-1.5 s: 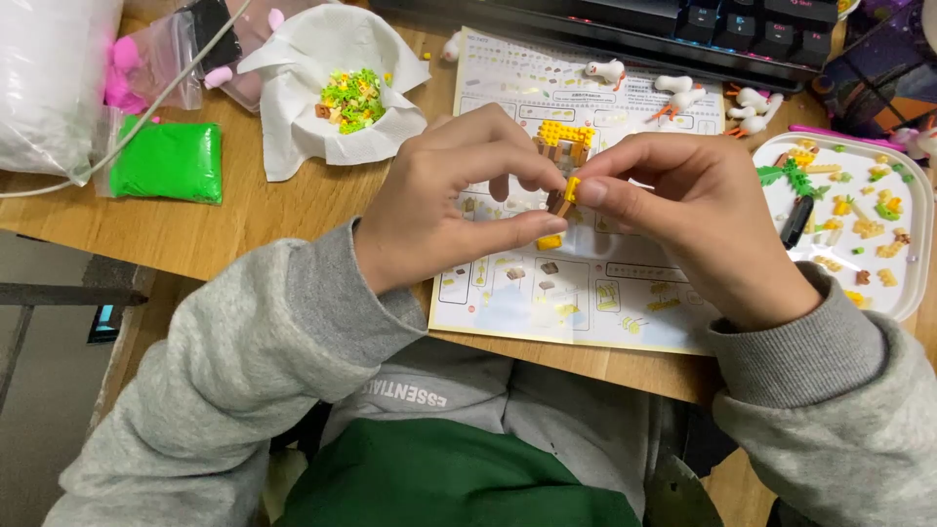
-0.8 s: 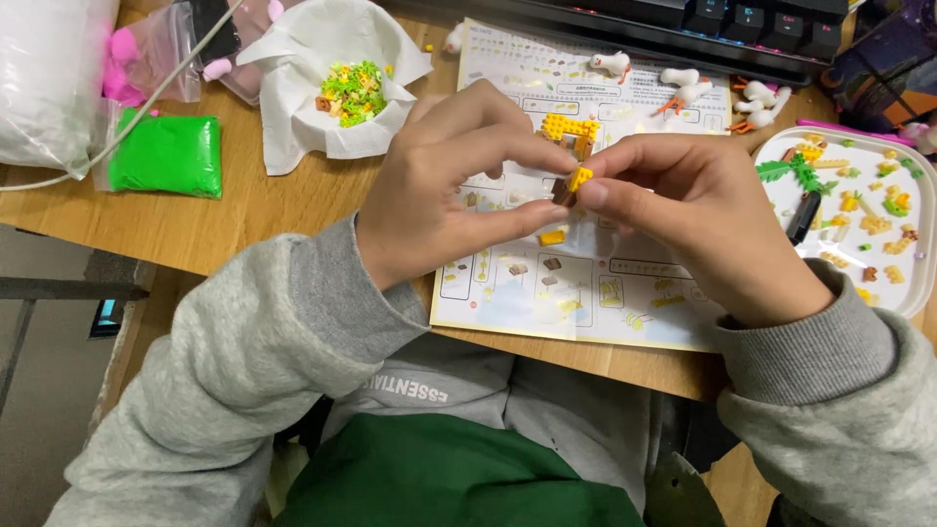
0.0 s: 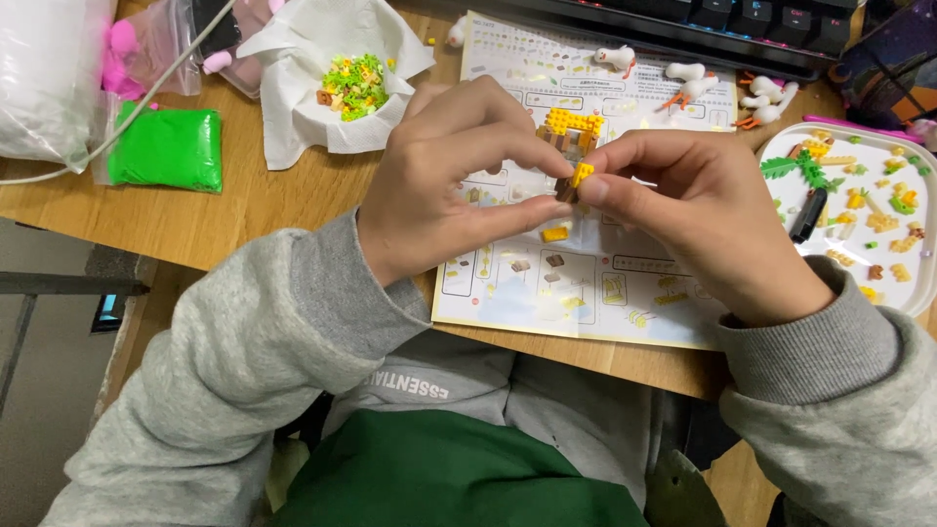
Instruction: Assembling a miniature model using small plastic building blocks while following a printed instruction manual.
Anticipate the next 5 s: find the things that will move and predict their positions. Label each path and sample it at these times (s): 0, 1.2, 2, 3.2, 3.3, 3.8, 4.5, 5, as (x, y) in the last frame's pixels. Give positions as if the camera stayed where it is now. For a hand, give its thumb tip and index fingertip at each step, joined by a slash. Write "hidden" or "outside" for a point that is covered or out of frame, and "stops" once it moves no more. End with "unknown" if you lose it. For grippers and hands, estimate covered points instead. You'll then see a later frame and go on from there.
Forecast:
yellow and brown block assembly: (574, 181) (592, 180) (577, 174) (586, 158) (603, 146) (588, 158) (654, 68) (628, 74)
small yellow brick: (555, 233) (563, 230) (570, 160) (515, 211) (515, 211) (524, 209) (620, 57) (619, 66)
left hand: (575, 205)/(562, 173) (561, 231)/(553, 225) (554, 170)/(566, 157) (539, 142)/(537, 146) (529, 149)/(531, 144) (528, 218)/(528, 208) (614, 58)/(640, 34) (612, 63)/(657, 63)
right hand: (583, 186)/(578, 182) (598, 189)/(606, 188) (577, 185)/(585, 176) (584, 170)/(592, 161) (599, 155)/(609, 154) (587, 168)/(599, 160) (654, 69)/(664, 79) (635, 73)/(636, 84)

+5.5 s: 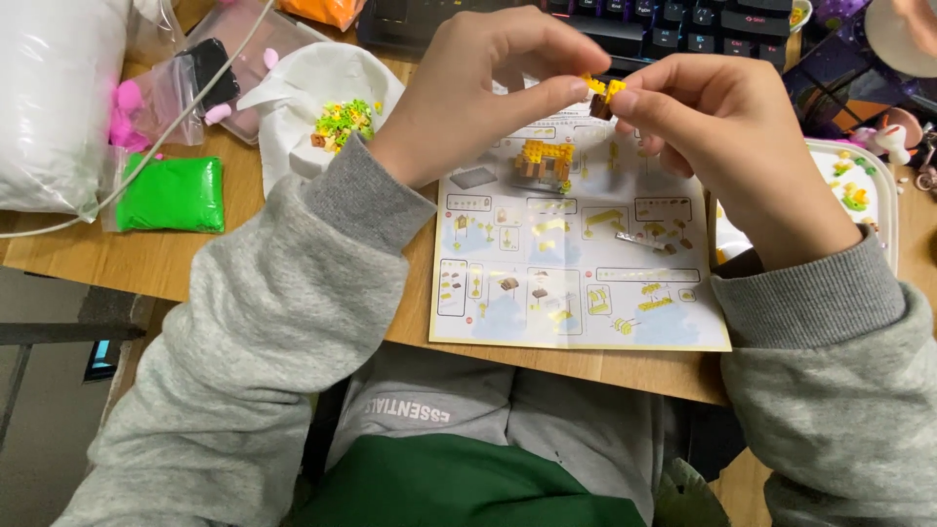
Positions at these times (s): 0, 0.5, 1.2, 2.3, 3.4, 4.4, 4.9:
yellow and brown block assembly: (606, 95) (594, 112) (591, 119) (594, 111) (599, 94) stops
small yellow brick: (596, 86) (592, 96) (588, 106) (590, 104) (594, 86) (591, 87) (587, 92)
left hand: (595, 83)/(606, 69) (587, 91)/(618, 59) (591, 107)/(597, 43) (598, 117)/(600, 57) (593, 102)/(604, 69) (593, 107)/(599, 50) (588, 110)/(586, 72)
right hand: (616, 95)/(617, 112) (598, 123)/(605, 129) (592, 131)/(602, 138) (592, 126)/(601, 129) (601, 107)/(609, 103) stops

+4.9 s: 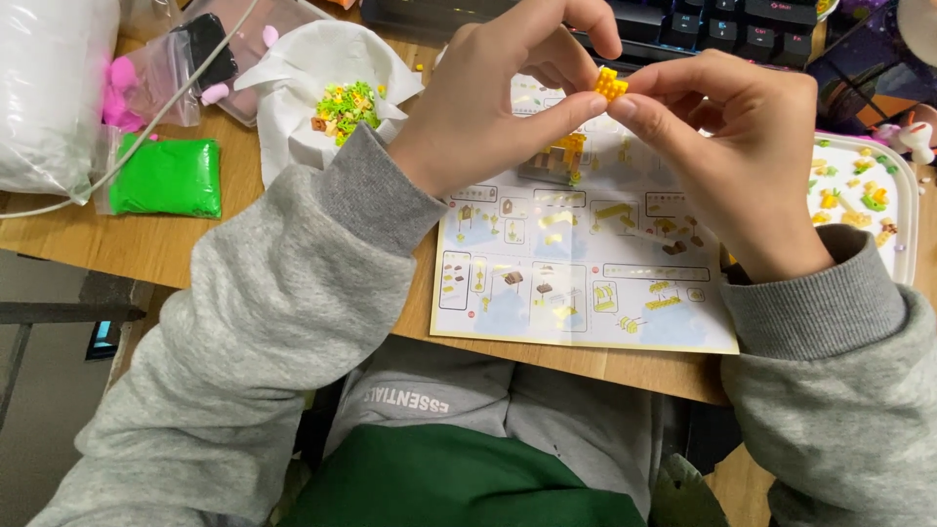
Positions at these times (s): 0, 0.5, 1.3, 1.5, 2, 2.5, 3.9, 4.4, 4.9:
yellow and brown block assembly: (611, 85) (614, 68) (599, 53) (598, 51) (578, 49) (429, 65) (568, 235) (572, 190) (645, 143)
small yellow brick: (606, 79) (610, 62) (596, 44) (595, 42) hidden hidden hidden hidden hidden
long white studded plate: (641, 237) (641, 237) (641, 237) (641, 237) (641, 237) hidden (627, 200) (638, 186) (647, 161)
left hand: (606, 98)/(606, 57) (607, 81)/(613, 54) (601, 69)/(599, 16) (606, 68)/(607, 13) (579, 65)/(581, 3) (438, 89)/(411, 20) (561, 242)/(567, 211) (569, 215)/(572, 159) (636, 162)/(658, 124)
right hand: (612, 95)/(626, 93) (619, 83)/(627, 68) (617, 233)/(621, 216) (620, 310)/(617, 281) (740, 276)/(743, 242) (633, 262)/(643, 240) (642, 207)/(642, 200) (644, 196)/(650, 183) (667, 167)/(670, 158)

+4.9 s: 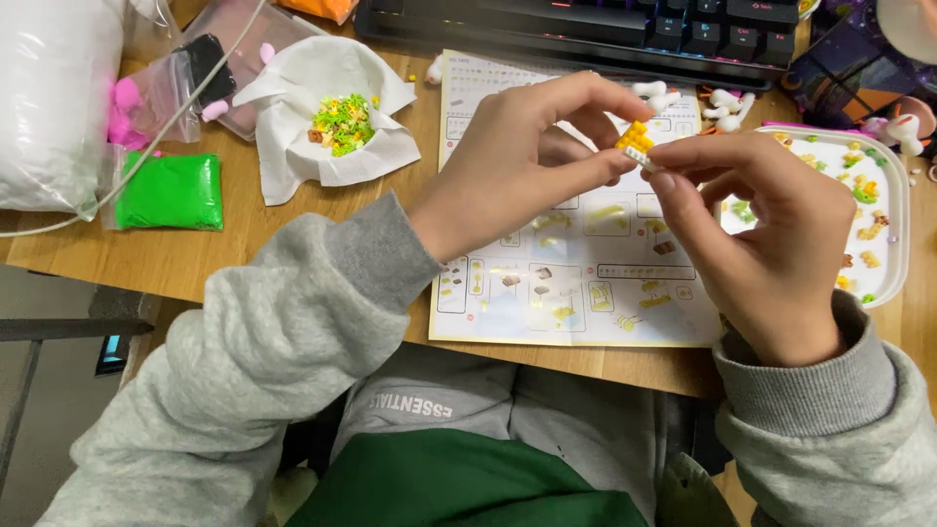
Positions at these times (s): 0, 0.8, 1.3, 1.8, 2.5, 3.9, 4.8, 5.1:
yellow and brown block assembly: (635, 141) (637, 145) (638, 142) (636, 149) (645, 159) (651, 163) (646, 170) (647, 172)
long white studded plate: (640, 158) (627, 155) (631, 155) (629, 162) (641, 176) (645, 178) (644, 185) (641, 187)
left hand: (628, 160)/(647, 122) (617, 168)/(643, 123) (624, 174)/(643, 119) (630, 172)/(644, 134) (631, 186)/(651, 144) (637, 187)/(656, 149) (638, 202)/(654, 160) (641, 204)/(652, 161)
right hand: (659, 163)/(661, 155) (658, 158)/(661, 155) (658, 157)/(668, 151) (655, 166)/(678, 150) (654, 184)/(690, 162) (655, 180)/(676, 151) (655, 189)/(670, 156) (654, 190)/(675, 161)

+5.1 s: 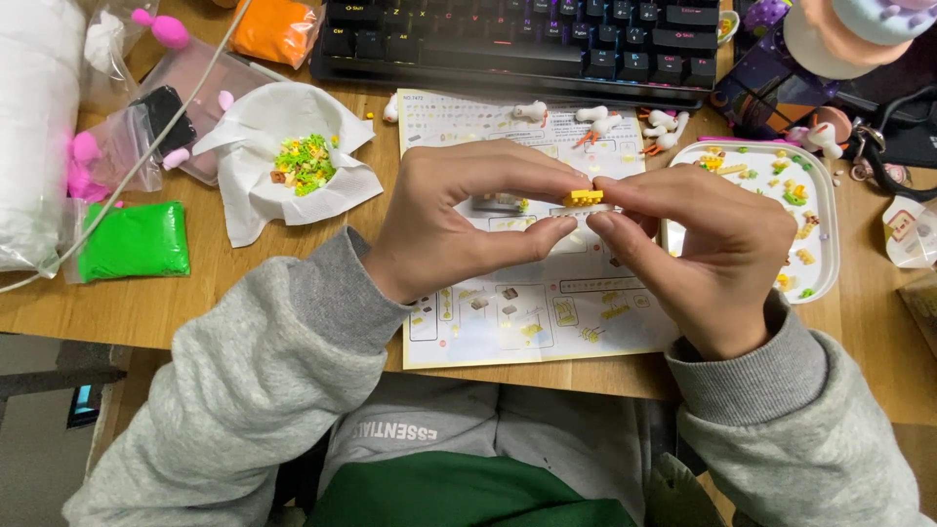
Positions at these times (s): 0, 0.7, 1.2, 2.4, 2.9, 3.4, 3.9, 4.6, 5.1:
yellow and brown block assembly: (584, 198) (588, 189) (592, 174) (592, 187) (592, 190) (591, 192) (588, 192) (585, 190) (585, 182)
long white studded plate: (581, 211) (577, 202) (599, 172) (604, 179) (604, 183) stops
left hand: (580, 228)/(583, 190) (574, 217)/(598, 177) (581, 201)/(585, 176) (581, 203)/(582, 193) (578, 204)/(582, 195) (580, 207)/(585, 197) (578, 207)/(585, 193) (574, 205)/(582, 192) (571, 188)/(579, 186)
right hand: (595, 212)/(610, 185) (599, 204)/(608, 178) (610, 186)/(614, 172) (607, 191)/(612, 182) (608, 191)/(608, 188) (604, 189)/(608, 195) (602, 193)/(608, 189) (595, 195)/(604, 191) (619, 184)/(604, 179)

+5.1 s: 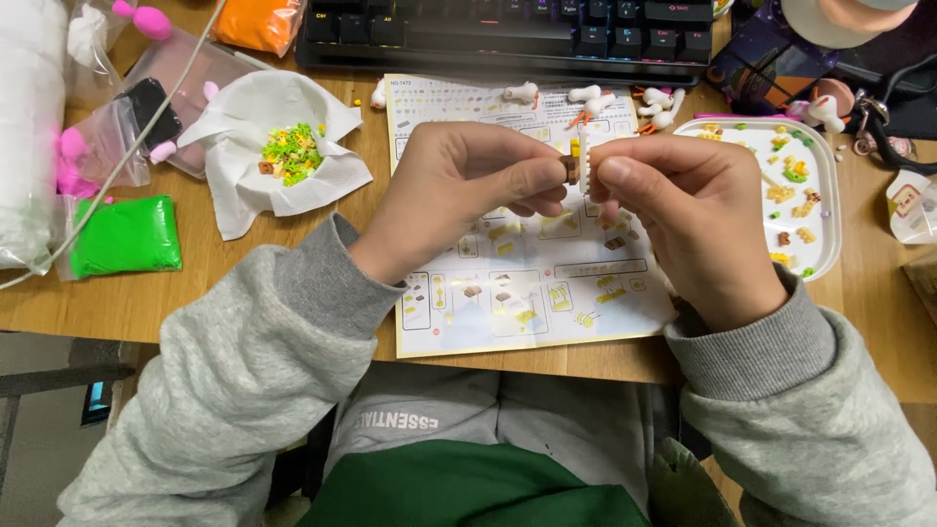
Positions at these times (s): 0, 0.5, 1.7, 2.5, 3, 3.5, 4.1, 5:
yellow and brown block assembly: (572, 165) (575, 176) (581, 186) (569, 198) (571, 190) (571, 179) (565, 178) (562, 188)
long white studded plate: (584, 164) (580, 162) (585, 173) (582, 192) (586, 173) (585, 175) (577, 180) (575, 186)
left hand: (556, 171)/(566, 170) (557, 194)/(571, 190) (562, 204)/(577, 191) (552, 205)/(567, 200) (566, 229)/(570, 181) (557, 199)/(572, 160) (551, 195)/(571, 162) (551, 201)/(567, 176)
right hand: (608, 166)/(593, 162) (616, 169)/(593, 150) (618, 175)/(585, 157) (583, 230)/(573, 156) (577, 195)/(580, 154) (591, 180)/(580, 129) (584, 188)/(576, 139) (581, 195)/(576, 151)

